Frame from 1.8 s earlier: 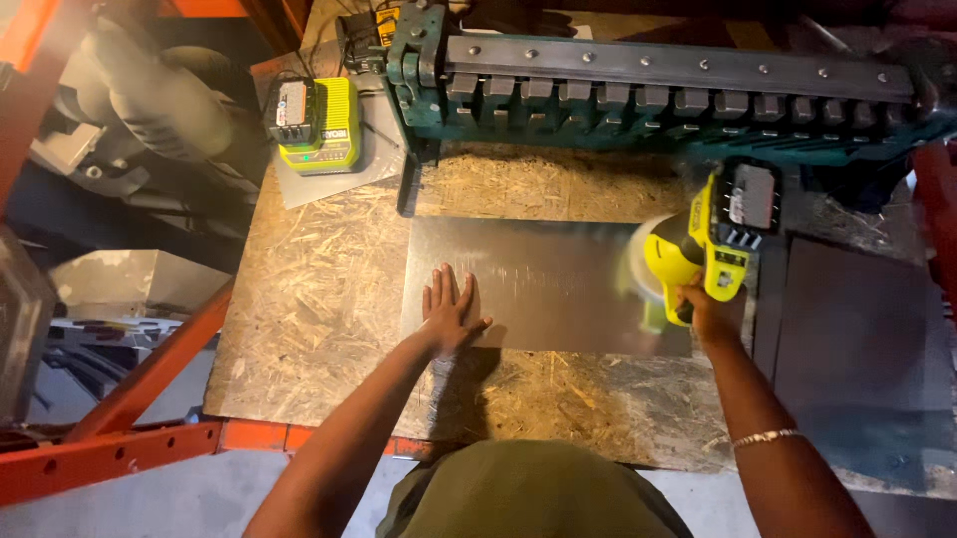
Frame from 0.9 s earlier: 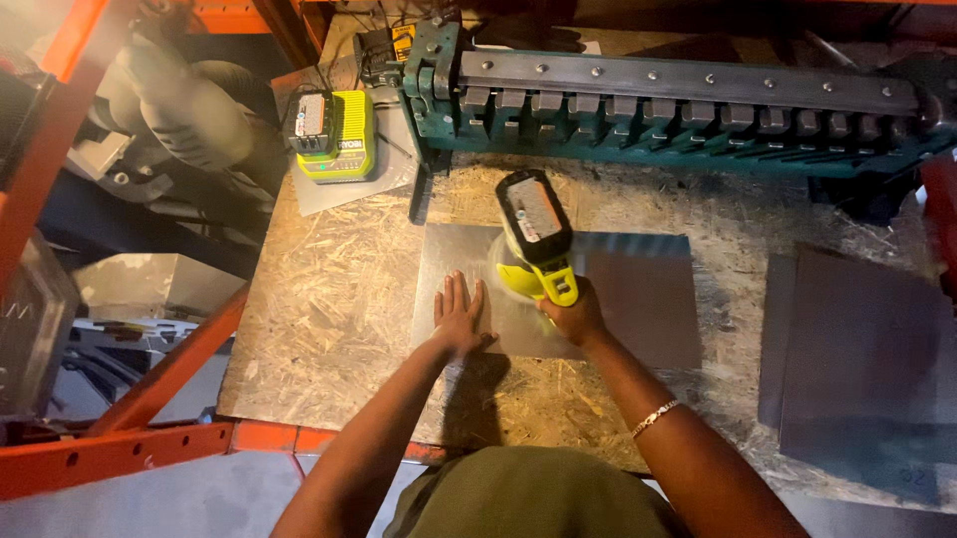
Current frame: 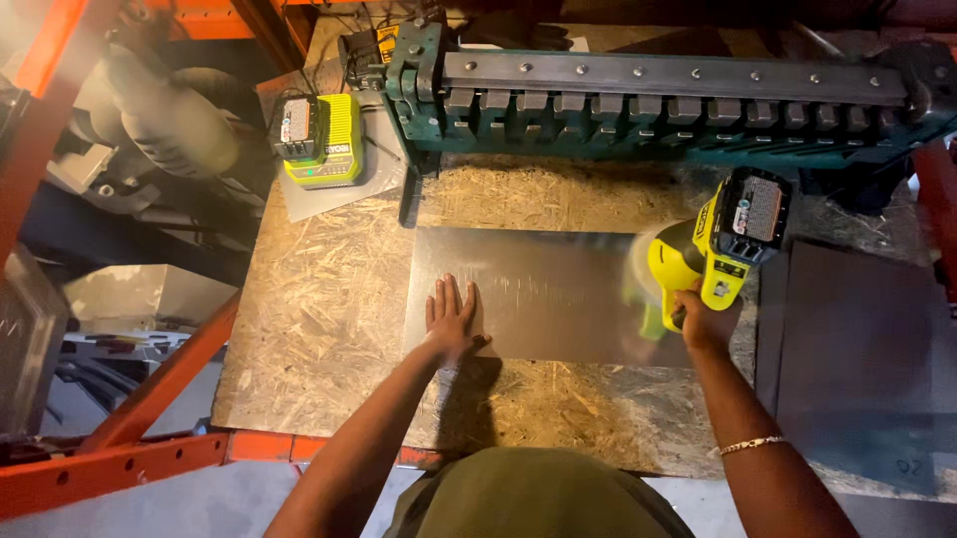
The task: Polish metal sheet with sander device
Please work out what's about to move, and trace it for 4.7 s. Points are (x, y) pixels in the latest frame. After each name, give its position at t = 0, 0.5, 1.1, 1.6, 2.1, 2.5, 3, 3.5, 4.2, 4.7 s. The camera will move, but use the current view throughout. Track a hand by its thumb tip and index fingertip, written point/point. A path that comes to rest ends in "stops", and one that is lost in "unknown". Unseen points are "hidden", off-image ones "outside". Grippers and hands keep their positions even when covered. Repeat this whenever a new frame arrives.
yellow-green cordless sander: (713, 251) (598, 245) (572, 261) (699, 263) (698, 275) (591, 271) (547, 278) (663, 274) (659, 300) (543, 306)
left hand: (490, 340)/(471, 283) (493, 341)/(473, 283) (491, 342)/(462, 282) (491, 343)/(462, 282) (492, 342)/(464, 281) (489, 342)/(463, 279) (485, 343)/(463, 278) (487, 343)/(464, 279) (488, 342)/(468, 280) (464, 306)/(457, 278)
right hand: (671, 295)/(686, 302) (576, 291)/(589, 285) (568, 314)/(583, 308) (671, 306)/(686, 309) (667, 320)/(681, 318) (569, 333)/(585, 327) (546, 339)/(569, 325) (648, 329)/(660, 324) (633, 357)/(647, 352) (544, 370)/(565, 351)

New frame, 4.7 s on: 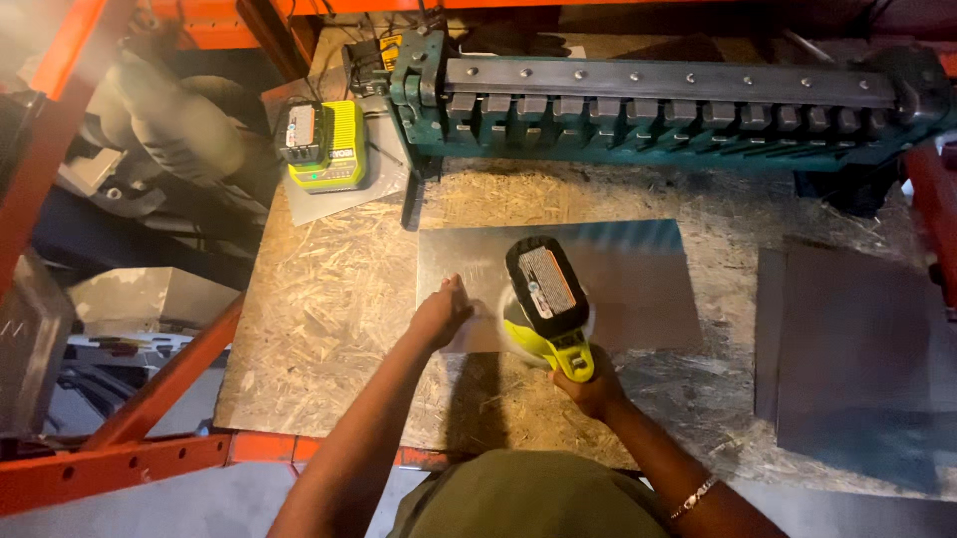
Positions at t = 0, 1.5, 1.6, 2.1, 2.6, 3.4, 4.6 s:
yellow-green cordless sander: (546, 306) (642, 321) (625, 318) (530, 293) (480, 284) (497, 264) (483, 231)
left hand: (467, 307)/(460, 280) (472, 319)/(479, 287) (470, 317)/(477, 286) (458, 309)/(456, 275) (525, 332)/(468, 311) (513, 306)/(494, 309) (503, 266)/(491, 276)
right hand: (548, 370)/(568, 351) (623, 387)/(638, 377) (609, 386)/(620, 375) (527, 362)/(536, 350) (476, 362)/(485, 339) (614, 341)/(626, 296) (636, 350)/(640, 296)

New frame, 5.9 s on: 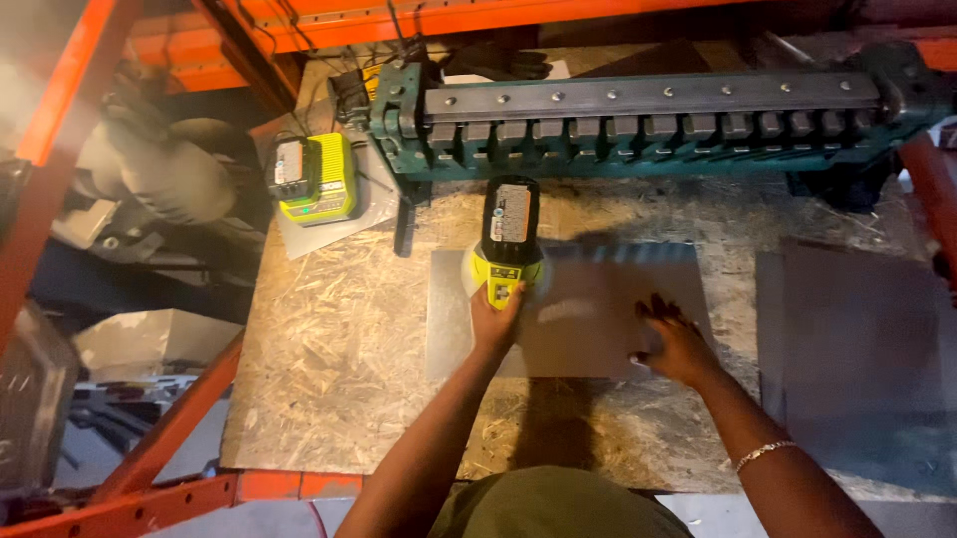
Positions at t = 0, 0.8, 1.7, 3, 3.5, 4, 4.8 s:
yellow-green cordless sander: (508, 245) (508, 251) (437, 259) (536, 264) (442, 265) (460, 267) (524, 264)
left hand: (526, 281)/(511, 293) (530, 288)/(513, 297) (456, 288)/(448, 302) (544, 305)/(528, 315) (468, 302)/(458, 312) (478, 303)/(466, 314) (533, 301)/(522, 314)

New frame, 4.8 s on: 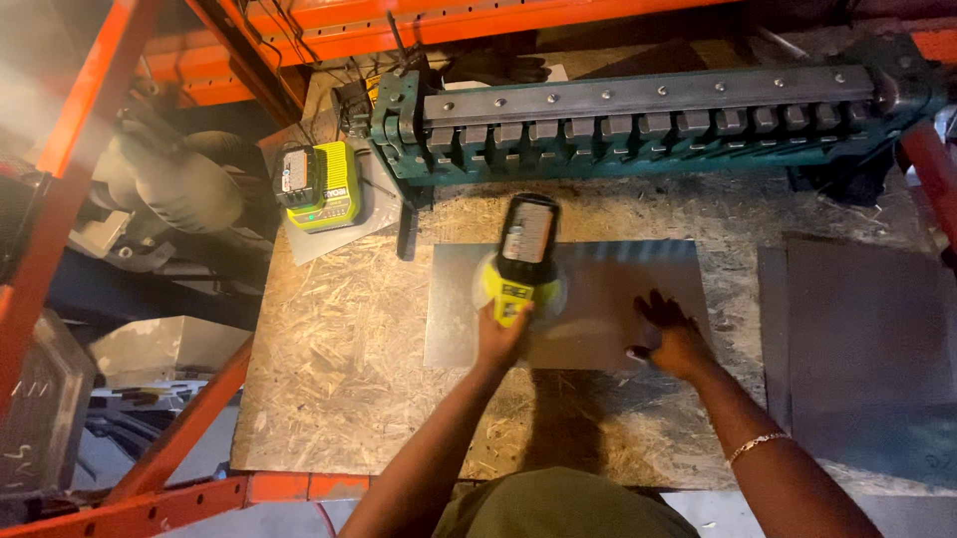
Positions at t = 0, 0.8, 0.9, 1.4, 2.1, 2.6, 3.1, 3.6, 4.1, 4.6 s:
yellow-green cordless sander: (523, 262) (477, 282) (494, 281) (522, 277) (445, 289) (506, 279) (526, 295) (423, 298) (452, 316) (551, 306)
left hand: (533, 298)/(523, 312) (493, 323)/(481, 333) (516, 322)/(501, 332) (538, 322)/(521, 334) (463, 326)/(455, 338) (524, 318)/(512, 332) (541, 345)/(527, 354) (436, 332)/(431, 343) (462, 360)/(453, 368) (568, 361)/(555, 364)

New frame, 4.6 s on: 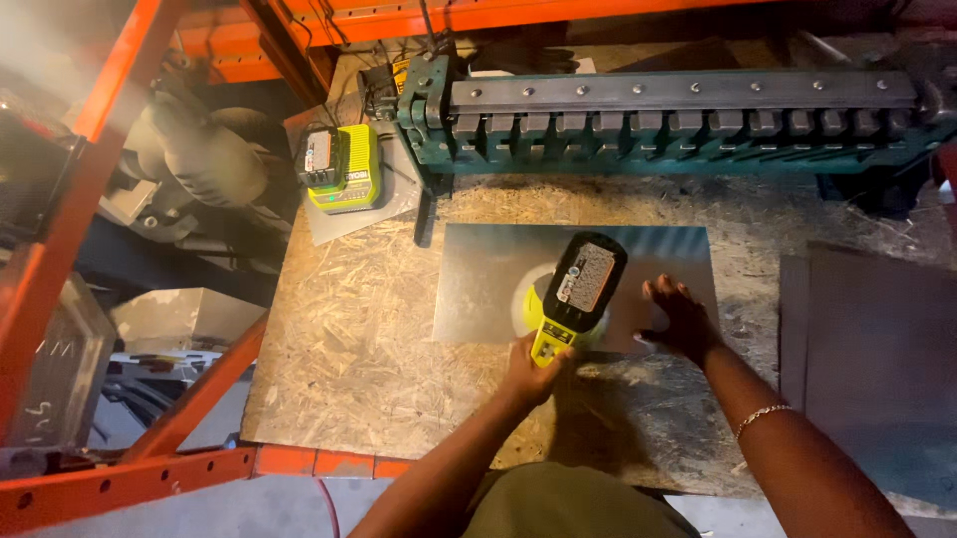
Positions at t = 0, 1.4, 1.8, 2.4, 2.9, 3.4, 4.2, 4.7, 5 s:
yellow-green cordless sander: (568, 299) (441, 297) (440, 269) (475, 230) (476, 227) (552, 228) (479, 238) (465, 237) (535, 239)
left hand: (582, 355)/(568, 357) (457, 336)/(451, 351) (454, 300)/(451, 318) (493, 263)/(480, 278) (502, 258)/(492, 273) (570, 260)/(554, 275) (494, 270)/(483, 283) (487, 266)/(481, 279) (554, 271)/(537, 282)
right hand: (639, 336)/(645, 281) (638, 336)/(644, 281) (640, 345)/(646, 289) (647, 352)/(651, 296) (644, 350)/(647, 295) (643, 349)/(645, 292) (638, 347)/(644, 292) (635, 346)/(644, 293) (621, 342)/(643, 304)

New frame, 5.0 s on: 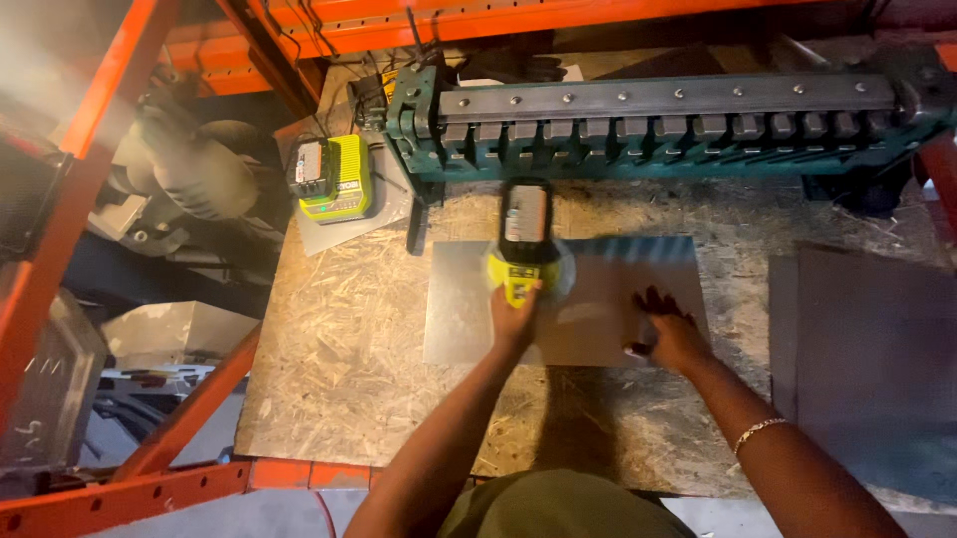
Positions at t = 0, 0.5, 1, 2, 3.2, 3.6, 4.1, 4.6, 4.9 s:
yellow-green cordless sander: (525, 247) (545, 248) (447, 249) (450, 248) (471, 244) (443, 245) (461, 306) (476, 250) (453, 234)
left hand: (544, 278)/(528, 289) (566, 286)/(550, 296) (454, 279)/(451, 295) (461, 276)/(455, 291) (483, 274)/(473, 289) (453, 273)/(450, 290) (472, 344)/(463, 356) (492, 288)/(481, 303) (471, 259)/(465, 275)
right hand: (612, 348)/(633, 309) (629, 350)/(632, 294) stops

